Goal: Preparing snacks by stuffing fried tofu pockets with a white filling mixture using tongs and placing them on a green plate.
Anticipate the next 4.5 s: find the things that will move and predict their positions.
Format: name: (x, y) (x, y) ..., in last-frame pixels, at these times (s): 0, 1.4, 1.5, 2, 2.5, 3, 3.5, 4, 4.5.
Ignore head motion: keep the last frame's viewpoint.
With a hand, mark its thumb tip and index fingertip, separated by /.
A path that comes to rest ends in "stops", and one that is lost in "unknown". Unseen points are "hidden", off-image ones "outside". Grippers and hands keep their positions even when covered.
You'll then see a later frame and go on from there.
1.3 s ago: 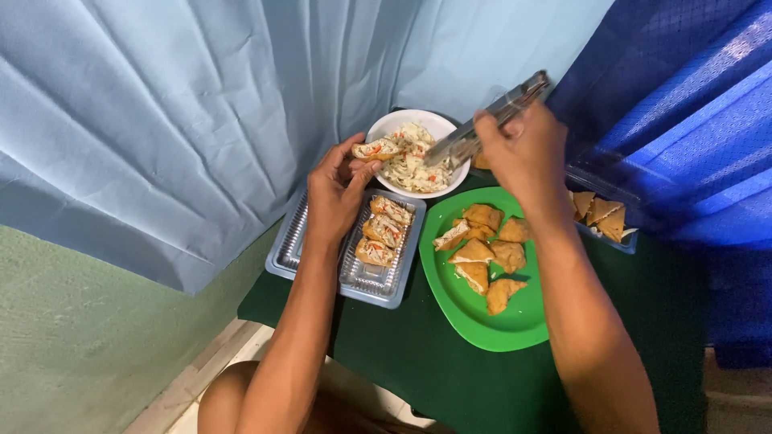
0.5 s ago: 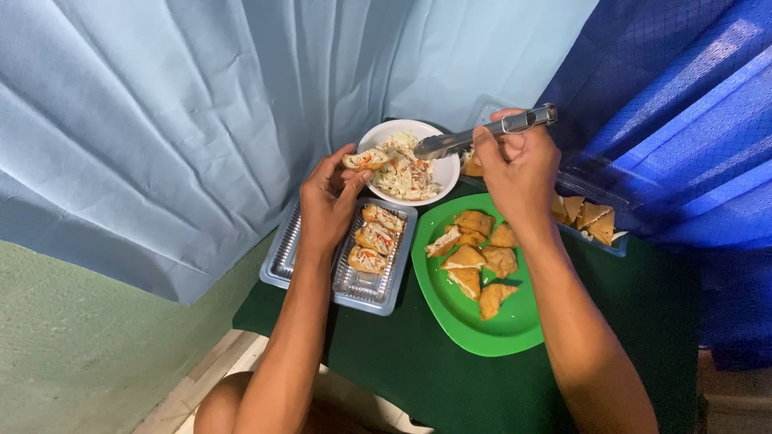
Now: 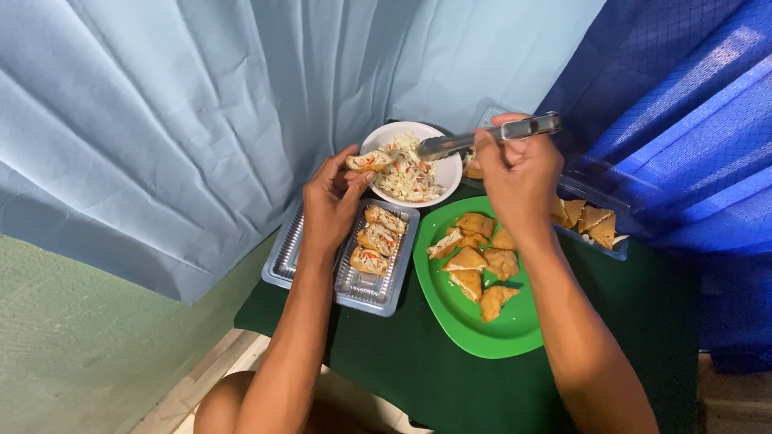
metal tongs: (487, 136) (466, 142) (464, 143) (473, 140) (476, 142) (464, 149) (453, 153) (452, 149) (438, 164)
left hand: (376, 179)/(359, 150) (378, 186)/(362, 152) (379, 185)/(362, 149) (379, 185)/(362, 149) (378, 183)/(362, 148) (376, 186)/(361, 150) (392, 194)/(355, 150) (381, 190)/(354, 143) (379, 194)/(355, 142)
right hand: (482, 138)/(493, 123) (472, 139)/(480, 123) (468, 141)/(478, 125) (477, 139)/(487, 121) (476, 141)/(490, 123) (458, 151)/(471, 133) (444, 155)/(458, 138) (446, 151)/(460, 133) (425, 171)/(439, 152)

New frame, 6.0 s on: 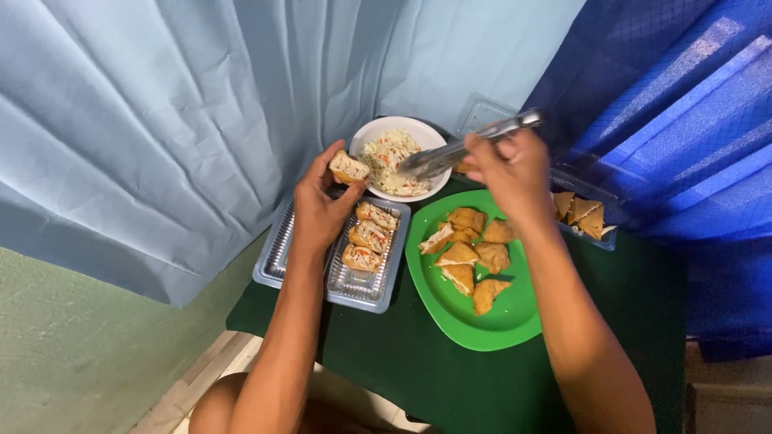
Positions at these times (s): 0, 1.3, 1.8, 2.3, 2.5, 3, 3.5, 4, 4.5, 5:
metal tongs: (470, 145) (459, 122) (435, 147) (436, 140) (442, 132) (477, 129) (473, 133) (464, 129) (450, 139) (461, 133)
right hand: (472, 141)/(484, 128) (453, 121)/(465, 110) (437, 142)/(448, 139) (433, 148)/(437, 134) (436, 140)/(443, 126) (475, 133)/(482, 116) (469, 135)/(481, 121) (459, 133)/(470, 119) (441, 147)/(450, 130) (455, 139)/(466, 120)

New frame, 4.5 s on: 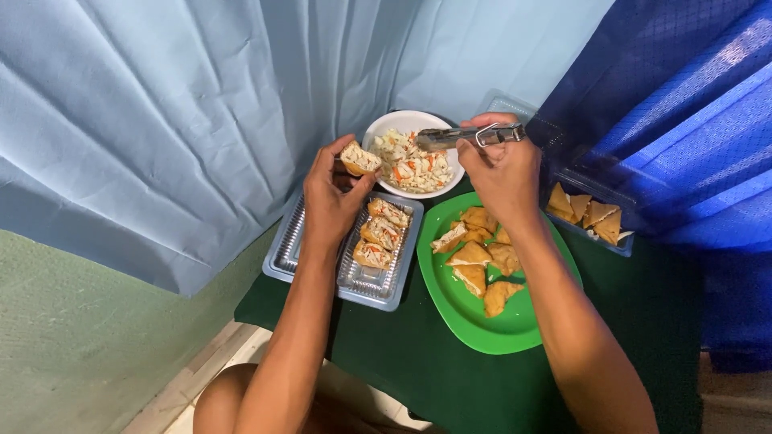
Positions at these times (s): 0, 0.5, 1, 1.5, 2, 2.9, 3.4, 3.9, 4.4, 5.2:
metal tongs: (470, 137) (482, 132) (465, 138) (481, 134) (498, 128) (474, 138) (437, 156) (448, 146) (457, 147) (482, 131)
right hand: (460, 145)/(472, 128) (476, 138)/(488, 118) (460, 148)/(467, 129) (475, 139)/(488, 119) (497, 133)/(510, 113) (473, 140)/(489, 117) (425, 167)/(441, 140) (438, 155)/(456, 127) (469, 144)/(480, 134) (482, 133)/(504, 118)

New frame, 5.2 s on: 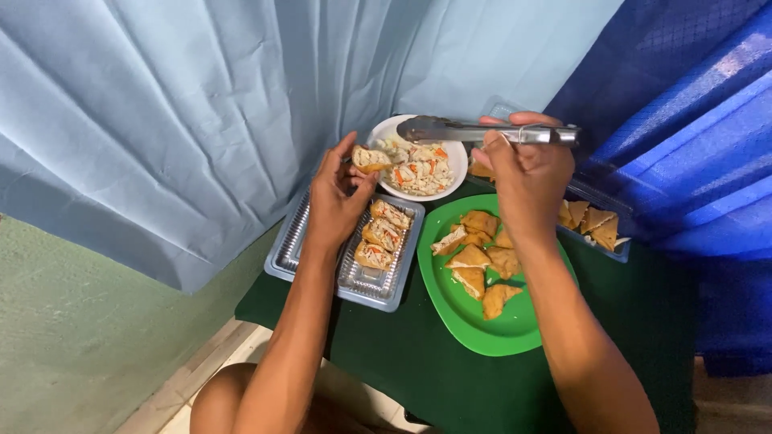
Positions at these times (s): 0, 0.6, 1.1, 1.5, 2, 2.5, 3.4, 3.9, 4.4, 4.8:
metal tongs: (486, 133) (495, 138) (490, 136) (471, 147) (469, 148) (463, 148) (466, 150) (486, 151) (470, 162) (476, 158)
stuffed fried tofu pocket: (370, 159) (376, 158) (382, 161) (381, 164) stops
left hand: (378, 177)/(356, 136) (373, 174)/(358, 140) (378, 175)/(356, 135) (379, 178)/(361, 137) (379, 176)/(370, 141) stops
right hand: (486, 135)/(508, 120) (489, 143)/(508, 125) (497, 138)/(515, 120) (474, 150)/(497, 129) (479, 146)/(498, 129) (482, 142)/(496, 132) (480, 147)/(500, 130) (496, 149)/(520, 132) (471, 165)/(498, 146) (485, 161)/(510, 142)

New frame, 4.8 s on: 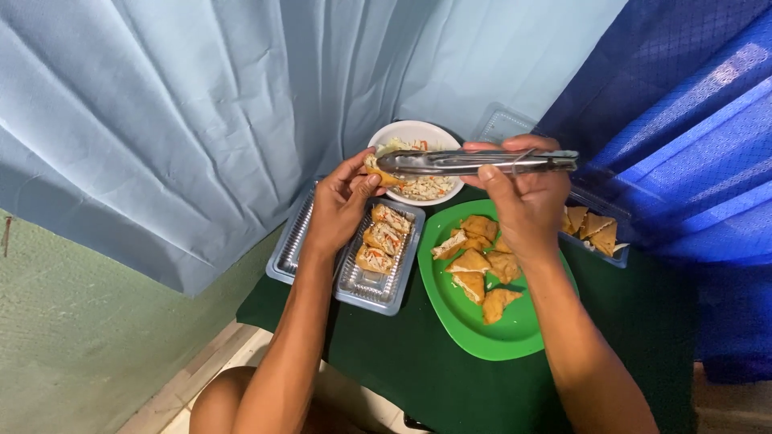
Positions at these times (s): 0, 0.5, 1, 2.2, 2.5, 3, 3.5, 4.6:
metal tongs: (476, 163) (480, 155) (472, 160) (465, 165) (474, 159) (474, 159) (500, 149) (471, 163)
stuffed fried tofu pocket: (381, 171) (385, 171) (380, 171) (377, 171) (381, 171) (382, 172) (370, 160) (365, 159)
left hand: (376, 176)/(372, 149) (377, 178)/(372, 150) (376, 176)/(372, 149) (375, 175)/(371, 149) (376, 176)/(372, 150) (377, 177)/(373, 149) (369, 169)/(354, 142) (365, 168)/(351, 142)
right hand: (485, 166)/(510, 147) (486, 158)/(513, 140) (481, 161)/(506, 143) (468, 168)/(493, 152) (484, 160)/(509, 144) (484, 159)/(507, 144) (504, 152)/(526, 138) (465, 168)/(488, 147)

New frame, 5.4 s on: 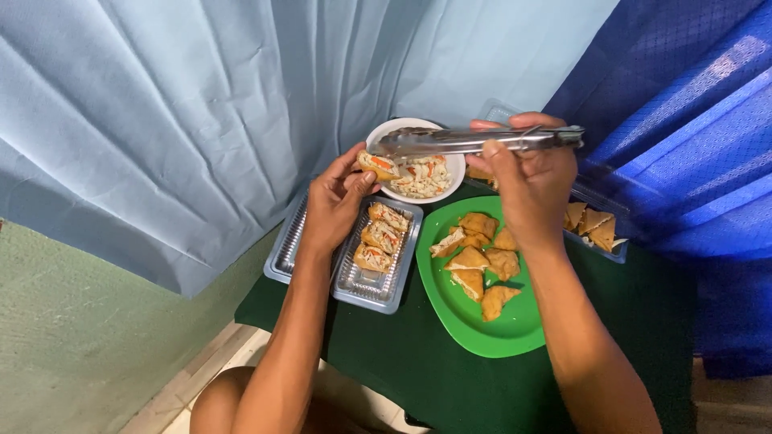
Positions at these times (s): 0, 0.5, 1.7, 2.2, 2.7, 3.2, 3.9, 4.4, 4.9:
metal tongs: (478, 141) (458, 156) (464, 153) (439, 153) (434, 144) (470, 149) (484, 126) (460, 142) (452, 151)
stuffed fried tofu pocket: (378, 166) (375, 169) (367, 164) (363, 161) stops
left hand: (373, 174)/(363, 144) (372, 176)/(362, 146) (363, 170)/(355, 145) (356, 166)/(348, 144) stops
right hand: (485, 145)/(507, 124) (482, 149)/(494, 144) (454, 160)/(473, 139) (434, 150)/(455, 140) (429, 149)/(447, 131) (466, 147)/(491, 130) (487, 119)/(511, 101) (458, 142)/(473, 120) (462, 139)/(475, 137)

